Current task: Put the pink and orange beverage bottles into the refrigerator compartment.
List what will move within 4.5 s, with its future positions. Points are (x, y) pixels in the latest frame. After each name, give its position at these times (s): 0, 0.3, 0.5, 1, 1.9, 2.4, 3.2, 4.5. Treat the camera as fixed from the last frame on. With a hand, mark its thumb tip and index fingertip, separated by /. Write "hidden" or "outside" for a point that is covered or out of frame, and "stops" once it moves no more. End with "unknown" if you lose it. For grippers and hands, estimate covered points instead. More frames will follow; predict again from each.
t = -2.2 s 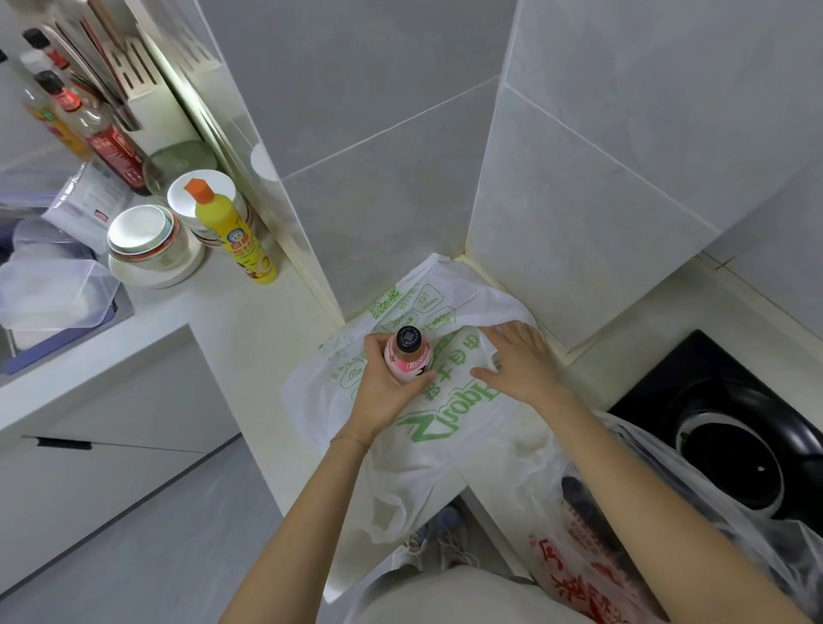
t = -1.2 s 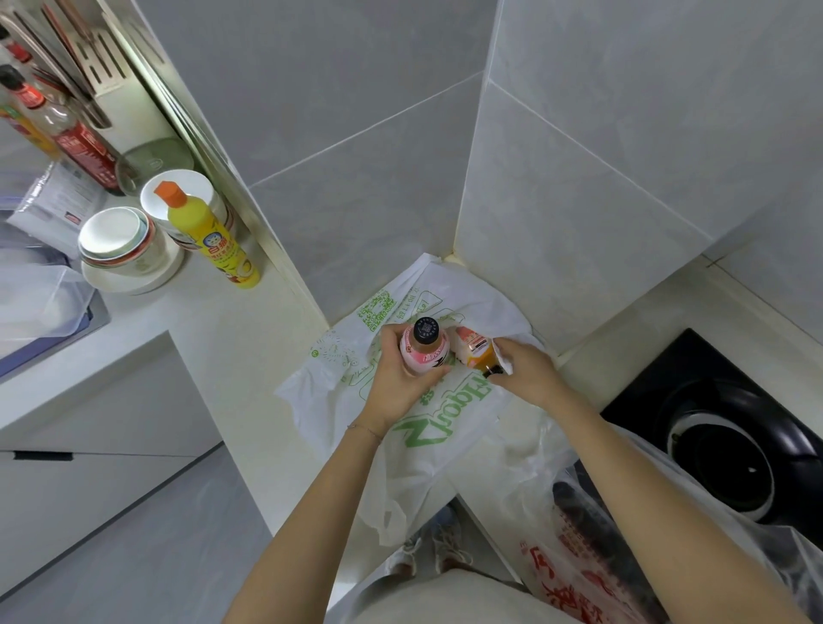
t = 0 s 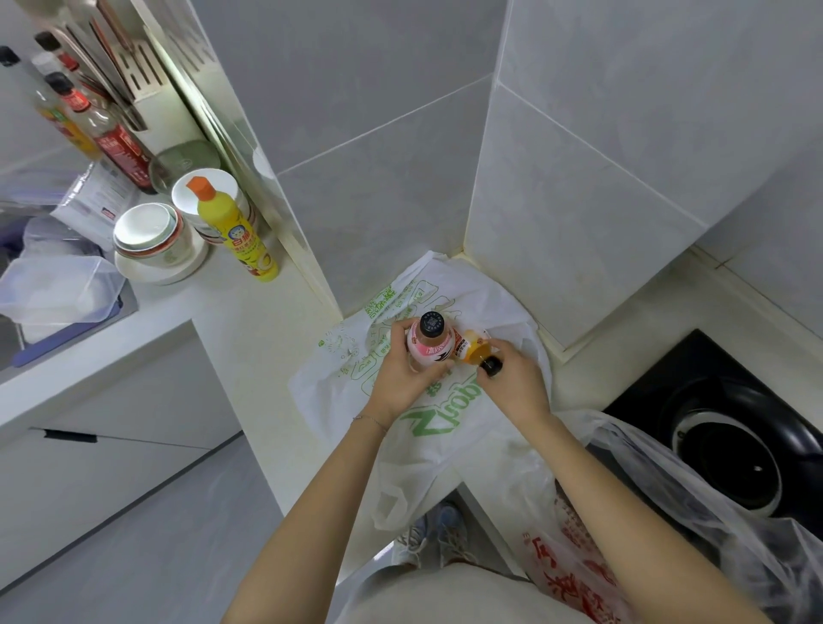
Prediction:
pink beverage bottle with black cap: (431, 342) (429, 344) (431, 343) (431, 346) (415, 400) outside hidden hidden
orange beverage bottle with black cap: (473, 350) (469, 331) (475, 333) (499, 382) (501, 404) outside hidden hidden
left hand: (452, 365)/(424, 326) (450, 368)/(425, 326) (448, 370)/(426, 324) (450, 366)/(422, 323) (443, 420)/(410, 360) outside unknown
right hand: (482, 369)/(484, 349) (480, 338)/(482, 327) (480, 326)/(485, 321) (497, 356)/(505, 348) (472, 400)/(518, 350) outside/(369, 585) unknown

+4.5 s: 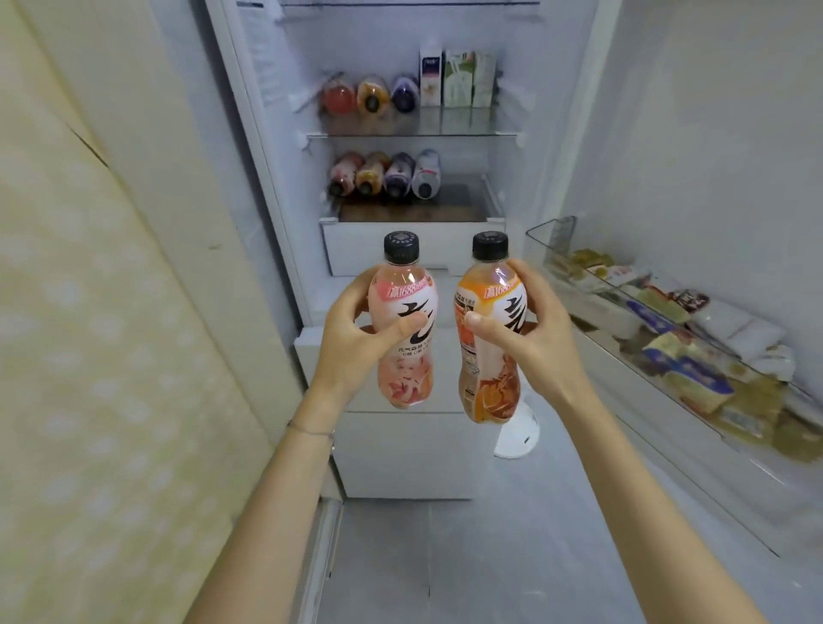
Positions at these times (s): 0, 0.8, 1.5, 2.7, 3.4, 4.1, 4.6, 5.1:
pink beverage bottle with black cap: (404, 324) (375, 196) (426, 167) (445, 172) (450, 177) (451, 172) stops
orange beverage bottle with black cap: (490, 332) (427, 201) (467, 173) (467, 194) (475, 191) (467, 162) (468, 163) (475, 166)
left hand: (425, 312)/(403, 272) (385, 196)/(374, 158) (429, 179)/(426, 143) (451, 177)/(455, 153) (452, 199)/(453, 167) (456, 192)/(444, 171) (454, 189)/(460, 162) (454, 186)/(456, 161)
right hand: (463, 316)/(502, 255) (408, 185)/(442, 155) (452, 164)/(480, 135) (454, 176)/(484, 161) (464, 180)/(491, 157) (450, 162)/(477, 129) (451, 171)/(478, 135) (456, 182)/(483, 149)

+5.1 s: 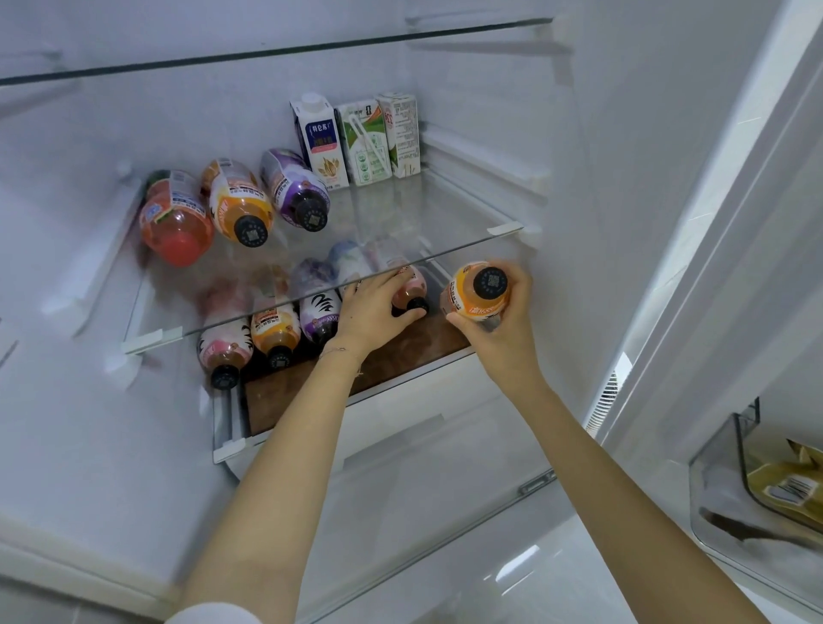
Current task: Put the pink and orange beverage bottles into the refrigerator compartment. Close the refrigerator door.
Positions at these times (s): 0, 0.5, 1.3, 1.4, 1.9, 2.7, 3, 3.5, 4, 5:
orange beverage bottle with black cap: (475, 292) (459, 281) (452, 288) (451, 289) (449, 279) (440, 268) (445, 273) stops
left hand: (423, 306)/(409, 265) (427, 294)/(411, 268) (454, 309)/(412, 269) (453, 313)/(409, 267) (445, 296)/(410, 266) (430, 325)/(410, 283) (412, 371)/(389, 324) (415, 431)/(377, 362) outside/(444, 561) unknown
right hand: (449, 322)/(486, 268) (446, 310)/(475, 263) (459, 331)/(476, 280) (460, 339)/(474, 284) (466, 328)/(474, 290) (453, 320)/(465, 280) (437, 358)/(452, 312) (457, 423)/(470, 345) outside/(569, 493) unknown

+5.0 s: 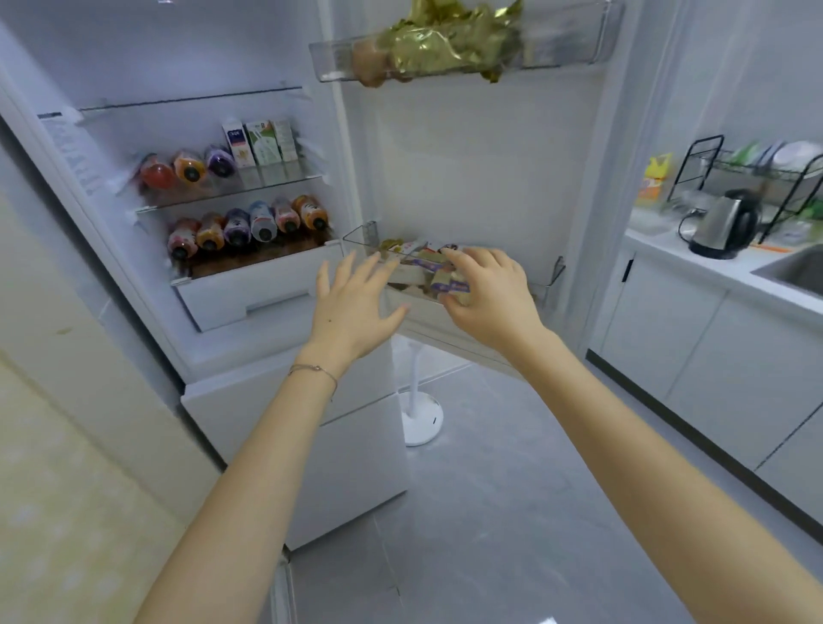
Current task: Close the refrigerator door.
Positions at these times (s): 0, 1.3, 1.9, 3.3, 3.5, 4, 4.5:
white refrigerator door: (482, 167) (531, 127) (524, 156) (205, 139) (211, 134) (208, 144) (205, 137)
left hand: (407, 299)/(395, 253) (613, 227)/(585, 196) (601, 251)/(551, 194) (179, 293)/(69, 233) (185, 284)/(100, 220) (181, 273)/(118, 215) (171, 283)/(121, 222)
right hand: (445, 292)/(448, 250) (609, 254)/(648, 180) (616, 241)/(601, 220) (207, 289)/(178, 221) (212, 281)/(179, 217) (221, 261)/(187, 207) (224, 276)/(212, 216)

